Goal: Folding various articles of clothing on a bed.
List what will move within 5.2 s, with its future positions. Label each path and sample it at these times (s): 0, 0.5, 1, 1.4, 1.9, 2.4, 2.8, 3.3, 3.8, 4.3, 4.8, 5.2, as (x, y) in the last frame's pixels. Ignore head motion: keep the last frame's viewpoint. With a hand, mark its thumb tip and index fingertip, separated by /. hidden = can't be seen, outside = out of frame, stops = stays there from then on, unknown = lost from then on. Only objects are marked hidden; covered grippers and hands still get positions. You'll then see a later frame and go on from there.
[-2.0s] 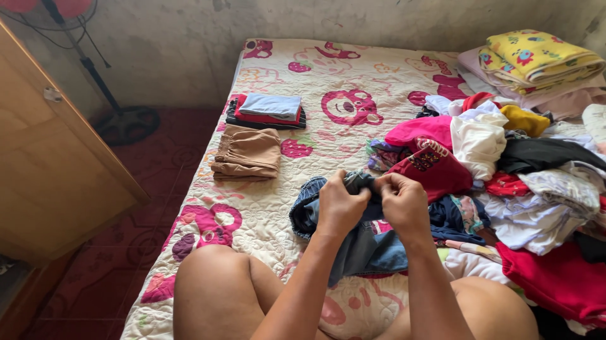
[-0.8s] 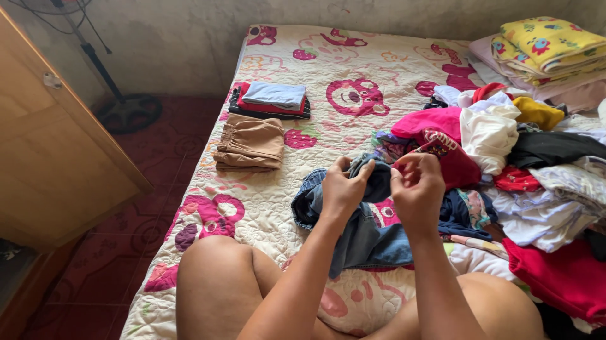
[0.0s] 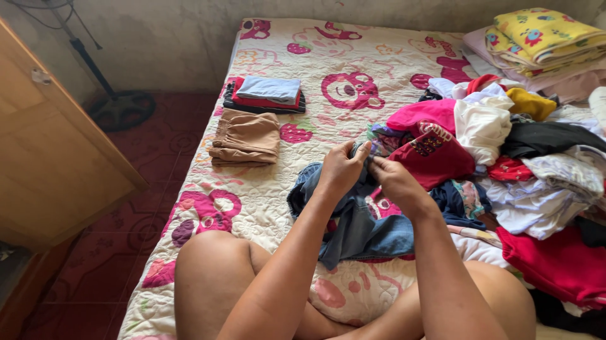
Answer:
left hand: (369, 143)/(358, 161) (383, 161)/(370, 172) (369, 149)/(359, 159) (386, 171)/(376, 177) (357, 160)/(361, 164) (348, 159)/(352, 153) (365, 166)/(366, 170) (385, 171)/(383, 174) (362, 141)/(369, 149) (376, 150)/(380, 155) (353, 162)/(354, 159) (373, 150)/(381, 158)
right hand: (369, 170)/(356, 170) (376, 209)/(364, 201) (378, 193)/(371, 186) (396, 166)/(396, 151) (404, 169)/(395, 155) (385, 152)/(390, 149) (394, 158)/(387, 159) (392, 151)/(383, 154) (389, 145)/(388, 138) (412, 140)/(403, 140) (390, 138)/(384, 140) (399, 134)/(392, 139)

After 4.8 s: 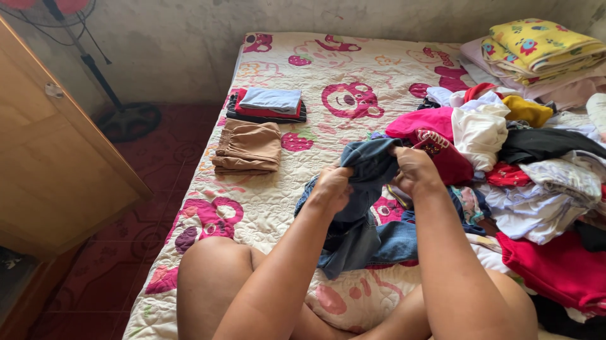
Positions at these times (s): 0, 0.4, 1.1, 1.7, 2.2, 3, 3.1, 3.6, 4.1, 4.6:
left hand: (353, 169)/(355, 167) (372, 158)/(380, 165) (378, 169)/(378, 168) (370, 144)/(370, 148) (346, 138)/(358, 146) (399, 140)/(384, 138) (389, 152)/(381, 149) (362, 152)/(363, 151) (357, 153)/(358, 160) (385, 165)/(373, 153)
right hand: (389, 146)/(383, 148) (397, 142)/(391, 147) (395, 148)/(394, 144) (380, 141)/(381, 143) (393, 136)/(387, 143) (403, 130)/(405, 123) (411, 125)/(415, 122) (386, 164)/(391, 159) (401, 136)/(382, 143) (394, 137)/(384, 143)

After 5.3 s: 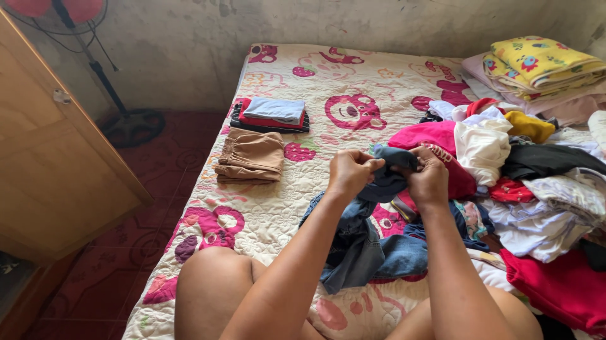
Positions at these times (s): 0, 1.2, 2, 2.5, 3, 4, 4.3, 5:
left hand: (383, 160)/(377, 163) (397, 173)/(393, 140) (381, 143)/(384, 149) (364, 132)/(362, 146) (382, 140)/(379, 147) (369, 138)/(366, 143) (373, 143)/(368, 146) (402, 140)/(400, 134)
right hand: (395, 166)/(401, 158) (421, 140)/(412, 144) (407, 150)/(408, 133) (391, 152)/(393, 144) (397, 146)/(390, 147) (385, 165)/(380, 175) (396, 169)/(401, 161) (410, 153)/(400, 155)

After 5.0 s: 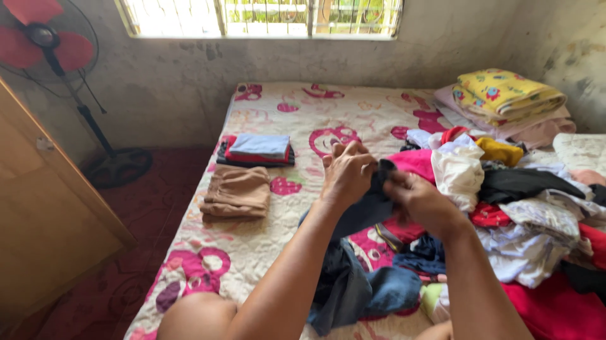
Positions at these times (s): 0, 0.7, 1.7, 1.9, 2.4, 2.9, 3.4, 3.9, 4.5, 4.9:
blue denim jeans: (347, 257) (352, 250) (346, 254) (343, 255) (350, 265) (348, 255) (346, 248) (337, 229) (331, 216) (338, 214)
left hand: (379, 171)/(377, 166) (396, 169)/(384, 153) (386, 182)/(385, 157) (367, 175)/(373, 154) (394, 184)/(387, 169) (361, 165)/(364, 157) (376, 189)/(385, 185) (360, 134)/(366, 127) (352, 134)/(353, 133) (382, 162)/(377, 136)
right hand: (387, 184)/(379, 186) (398, 191)/(399, 184) (386, 201)/(387, 181) (390, 195)/(396, 182) (387, 194)/(400, 187) (401, 195)/(398, 187) (425, 195)/(427, 198) (415, 148)/(417, 153) (385, 148)/(376, 136) (417, 128)/(409, 117)

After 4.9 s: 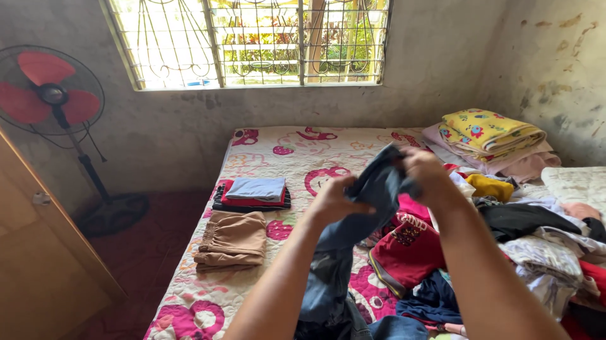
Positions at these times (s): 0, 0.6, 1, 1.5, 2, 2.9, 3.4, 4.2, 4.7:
blue denim jeans: (331, 260) (338, 253) (358, 265) (377, 289) (349, 255) (358, 261) (354, 274) (353, 263) (350, 255)
left hand: (370, 207)/(364, 181) (351, 242)/(341, 237) (353, 251)/(347, 247) (370, 226)/(372, 227) (311, 275)/(300, 238) (335, 218)/(320, 190) (338, 199)/(334, 206) (305, 193)/(299, 208) (309, 210)/(302, 217)
right hand: (402, 172)/(393, 162) (472, 202)/(468, 198) (501, 182)/(505, 183) (373, 231)/(374, 229) (433, 150)/(431, 150) (349, 215)/(346, 200) (374, 246)/(365, 223) (390, 194)/(386, 198) (374, 195)/(369, 186)

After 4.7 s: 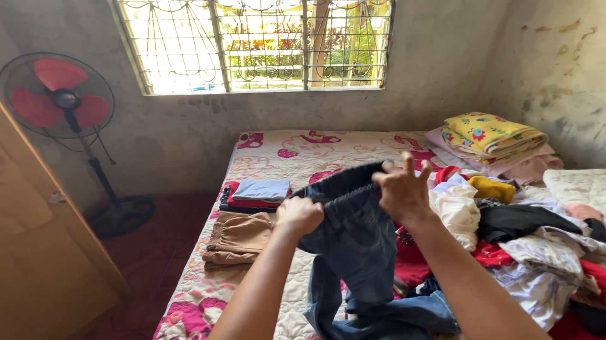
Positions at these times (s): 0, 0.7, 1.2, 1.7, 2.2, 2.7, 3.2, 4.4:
blue denim jeans: (358, 250) (371, 248) (377, 252) (366, 248) (353, 254) (353, 254) (354, 266) (341, 259)
left hand: (317, 206)/(311, 213) (314, 221)/(319, 207) (330, 206)/(314, 190) (327, 208)/(325, 200) (297, 196)/(297, 193) (311, 201)/(304, 189) (299, 207)/(296, 200) (348, 192)/(334, 188)
right hand: (383, 190)/(377, 182) (411, 190)/(397, 182) (425, 189)/(421, 186) (425, 188)/(418, 173) (402, 211)/(396, 196) (413, 202)/(404, 190) (397, 208)/(394, 206) (345, 205)/(343, 190)

